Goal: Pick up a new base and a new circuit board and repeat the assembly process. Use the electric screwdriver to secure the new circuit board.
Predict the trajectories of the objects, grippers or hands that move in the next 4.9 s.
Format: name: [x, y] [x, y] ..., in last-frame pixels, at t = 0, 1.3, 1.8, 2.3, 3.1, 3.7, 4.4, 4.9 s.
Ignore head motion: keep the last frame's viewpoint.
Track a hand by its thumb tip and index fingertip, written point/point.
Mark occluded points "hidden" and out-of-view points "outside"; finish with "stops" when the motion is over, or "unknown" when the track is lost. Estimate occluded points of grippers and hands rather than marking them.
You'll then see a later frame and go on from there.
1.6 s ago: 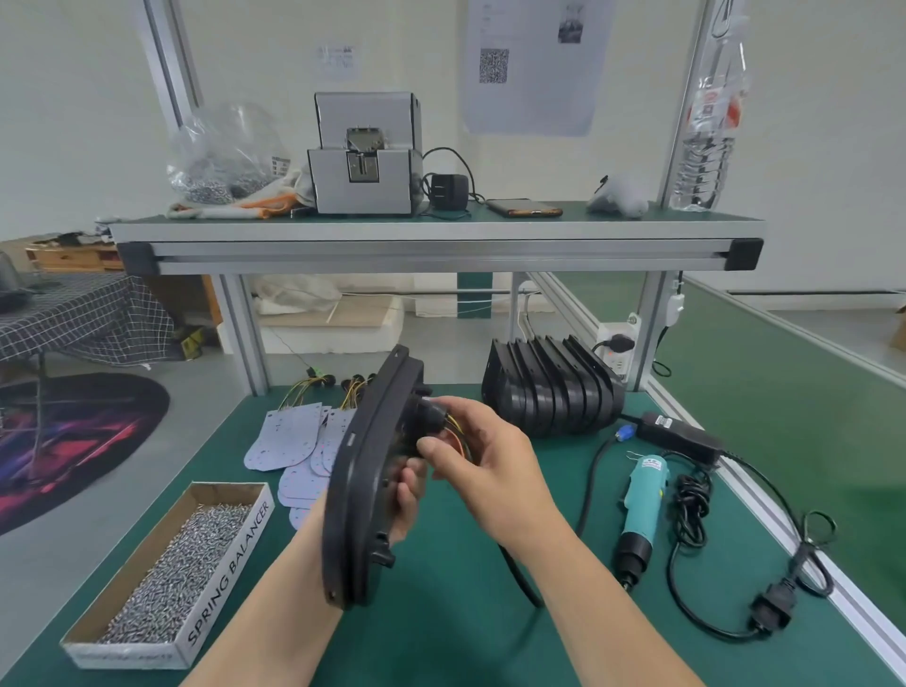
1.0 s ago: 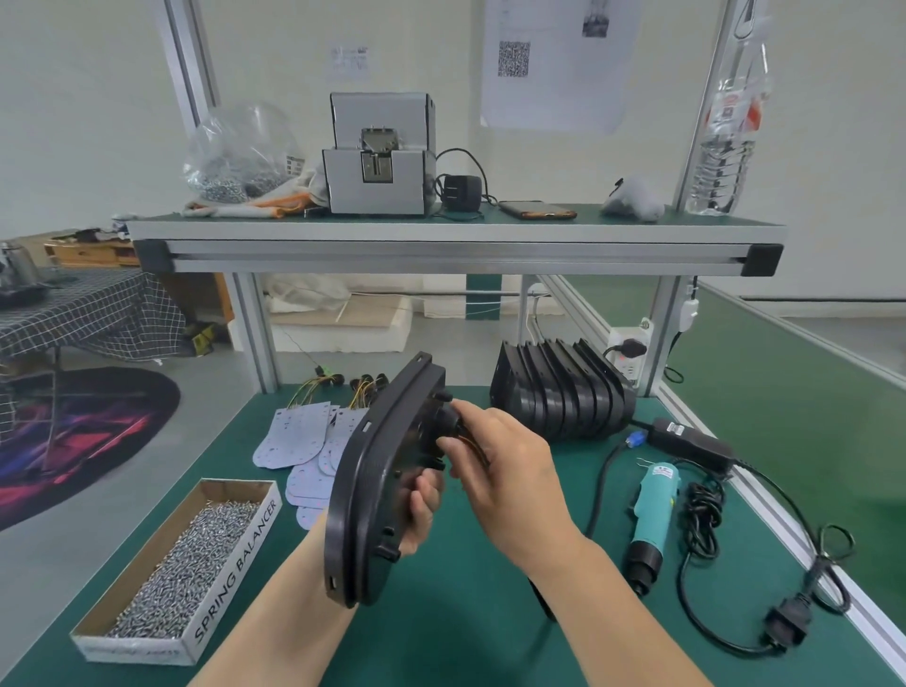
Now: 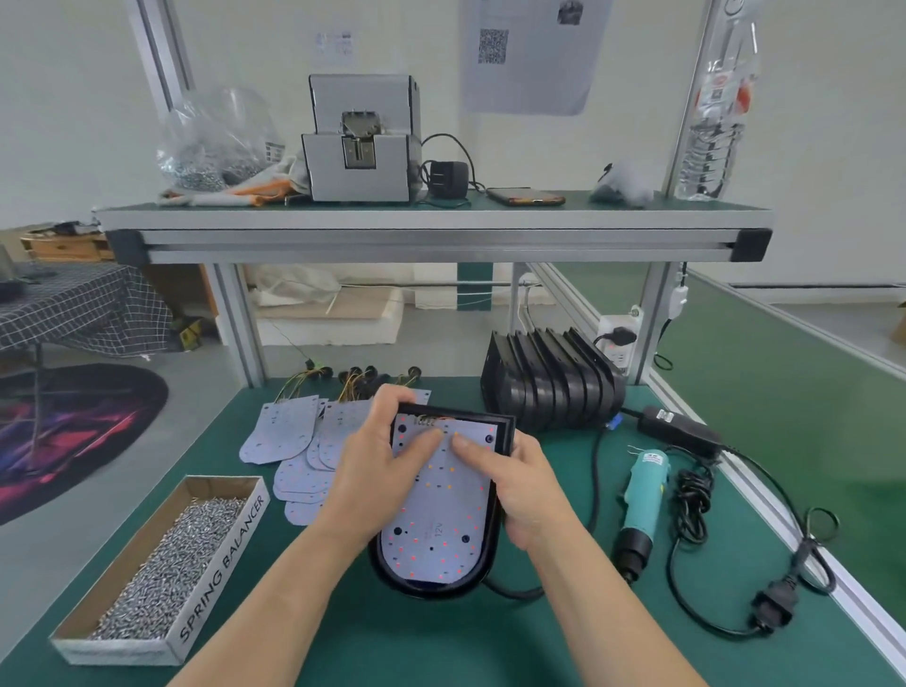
black base with white circuit board: [440, 501] [425, 543] [428, 544] [426, 544] [414, 541] stops
teal electric screwdriver: [643, 510] [643, 510] [643, 510] [643, 510] [640, 509] [644, 465] [580, 414] [579, 415]
left hand: [437, 428]/[424, 405] [248, 466]/[270, 464] [192, 517]/[215, 517] [225, 469]/[217, 468] [431, 511]/[444, 501] [439, 497]/[447, 495] [458, 508]/[468, 509] [462, 509]/[471, 508]
right hand: [457, 442]/[447, 429] [454, 498]/[450, 465] [452, 497]/[451, 463] [451, 497]/[450, 463] [628, 480]/[664, 478] [629, 441]/[632, 445] [559, 377]/[576, 387] [553, 377]/[569, 387]

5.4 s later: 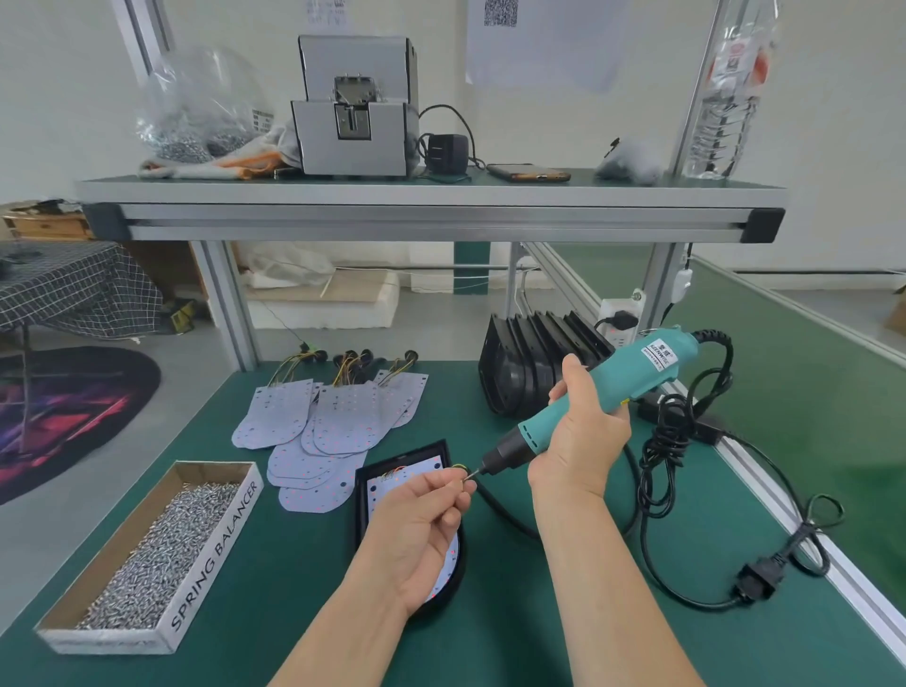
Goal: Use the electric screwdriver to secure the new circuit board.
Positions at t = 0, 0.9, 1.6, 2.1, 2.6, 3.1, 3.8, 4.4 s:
black base with white circuit board: [408, 524] [408, 524] [436, 535] [436, 535] stops
teal electric screwdriver: [595, 397] [592, 388] [521, 382] [515, 382] [516, 383] [523, 389] [593, 452] [585, 457]
left hand: [459, 492]/[466, 481] [345, 462]/[340, 503] [431, 501]/[416, 504] [431, 503]/[423, 505] [431, 499]/[422, 502] [431, 501]/[421, 503] [363, 551]/[377, 525] [420, 544]/[437, 543]
right hand: [566, 358]/[578, 375] [562, 352]/[574, 371] [489, 364]/[503, 383] [482, 367]/[497, 388] [484, 371]/[499, 390] [483, 376]/[494, 381] [565, 409]/[575, 425] [557, 411]/[564, 426]

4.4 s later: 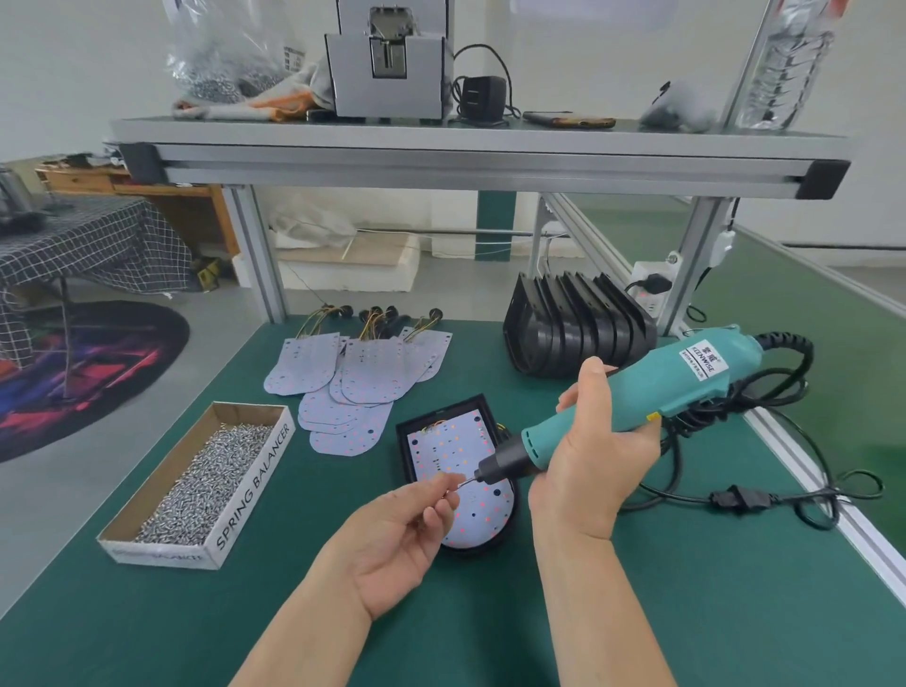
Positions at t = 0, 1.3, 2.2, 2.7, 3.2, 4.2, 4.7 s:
black base with white circuit board: [459, 473] [459, 473] [478, 476] [477, 477] [479, 488] [471, 499] [471, 499]
teal electric screwdriver: [623, 401] [642, 379] [563, 391] [552, 390] [569, 379] [649, 340] [645, 345]
left hand: [449, 483]/[464, 484] [455, 455]/[470, 444] [462, 467]/[451, 462] [462, 468]/[455, 461] [471, 475]/[452, 469] [469, 466]/[482, 458] [482, 474]/[494, 463]
right hand: [593, 360]/[598, 376] [619, 337]/[627, 359] [520, 378]/[531, 388] [509, 377]/[522, 396] [524, 360]/[530, 370] [610, 300]/[616, 318] [601, 308]/[608, 331]

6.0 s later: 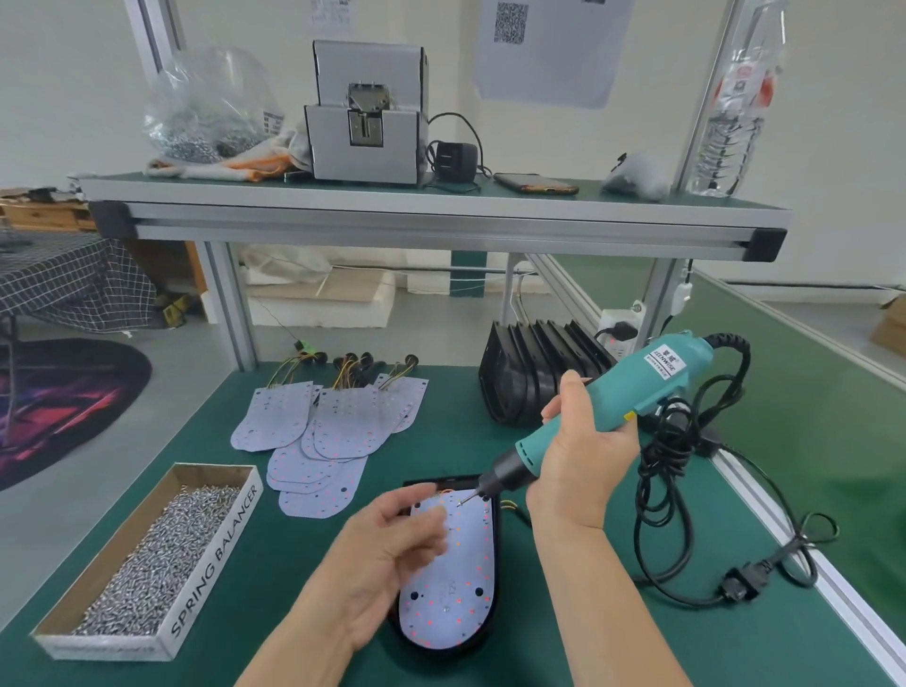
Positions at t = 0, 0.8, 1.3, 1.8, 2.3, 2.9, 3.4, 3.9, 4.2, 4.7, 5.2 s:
black base with white circuit board: [446, 564] [479, 553] [476, 553] [477, 557] [478, 548] [473, 545] [469, 544] [469, 544] [477, 546] [498, 510] [551, 463]
teal electric screwdriver: [602, 408] [508, 380] [493, 385] [482, 383] [616, 346] [703, 530] [672, 536] [666, 582] stops
left hand: [443, 514]/[438, 499] [468, 523]/[463, 517] [468, 520]/[462, 514] [467, 525]/[462, 515] [464, 524]/[459, 517] [455, 513]/[435, 524] [395, 488]/[396, 492] [385, 489]/[385, 509] [456, 541]/[418, 540] [469, 493]/[453, 506] [514, 451]/[497, 475]
right hand: [570, 375]/[580, 392] [478, 366]/[491, 384] [464, 372]/[479, 390] [450, 378]/[468, 394] [574, 318]/[594, 329] [680, 496]/[723, 511] [651, 483]/[655, 463] [626, 470]/[631, 456] [606, 466]/[595, 438] [570, 510]/[563, 489] [601, 430]/[586, 414]

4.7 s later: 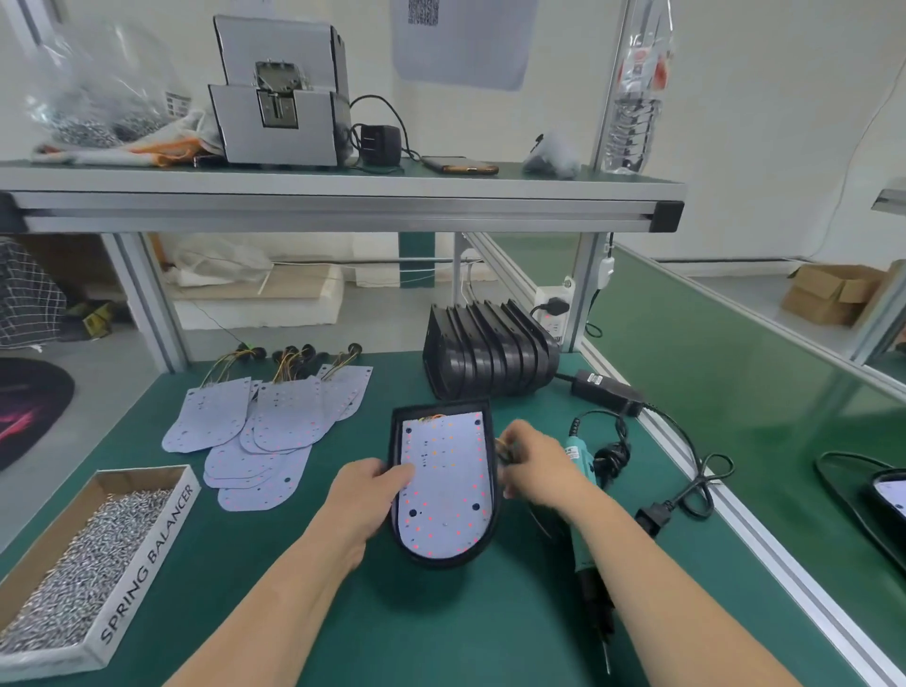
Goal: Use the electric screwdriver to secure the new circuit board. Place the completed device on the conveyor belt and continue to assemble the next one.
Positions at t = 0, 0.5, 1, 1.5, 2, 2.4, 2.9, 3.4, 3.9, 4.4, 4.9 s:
black base with white circuit board: [443, 482] [488, 430] [508, 440] [737, 388] hidden hidden hidden outside outside hidden hidden
left hand: [412, 467]/[397, 481] [451, 422]/[436, 446] [446, 409]/[437, 459] [437, 483]/[439, 507] unknown
right hand: [510, 473]/[502, 454] [530, 394]/[515, 381] [539, 418]/[539, 410] [769, 387]/[765, 382] unknown

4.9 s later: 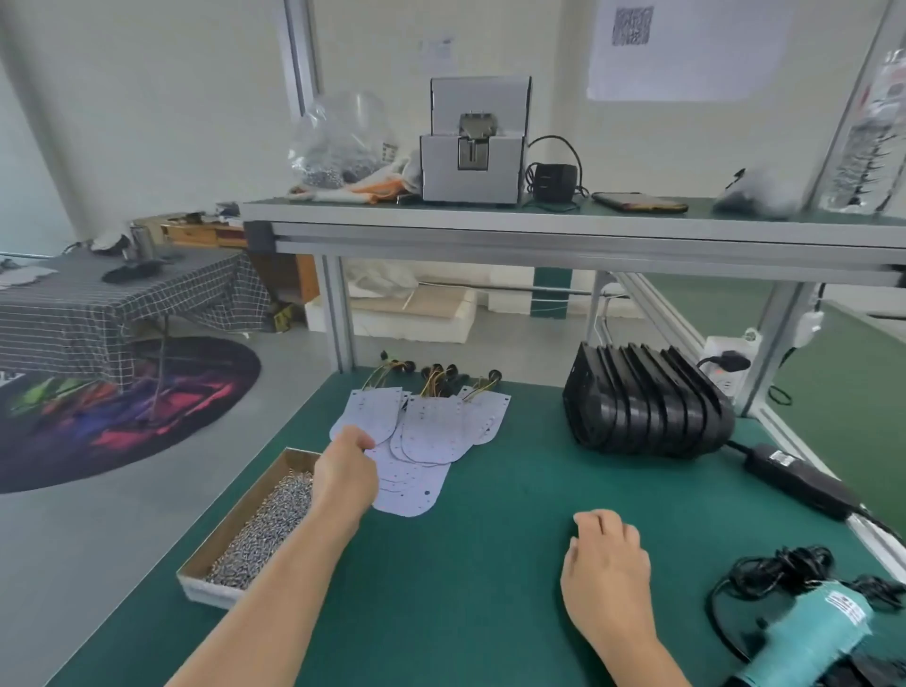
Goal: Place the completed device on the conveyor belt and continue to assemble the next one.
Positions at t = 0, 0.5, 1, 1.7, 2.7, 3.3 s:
empty black plastic base: [587, 398] [587, 398] [587, 398] [572, 396] [526, 525] [529, 516]
white circuit board with cable: [367, 414] [367, 414] [367, 414] [368, 419] [424, 462] [521, 619]
left hand: [347, 463]/[370, 443] [294, 487]/[310, 485] [356, 385]/[361, 390] [368, 358]/[370, 368] [477, 346]/[494, 348] [601, 541]/[612, 520]
right hand: [576, 535]/[573, 519] [567, 528]/[568, 502] [590, 414]/[615, 391] [603, 380]/[609, 380] [569, 527]/[602, 541] [644, 394]/[611, 393]

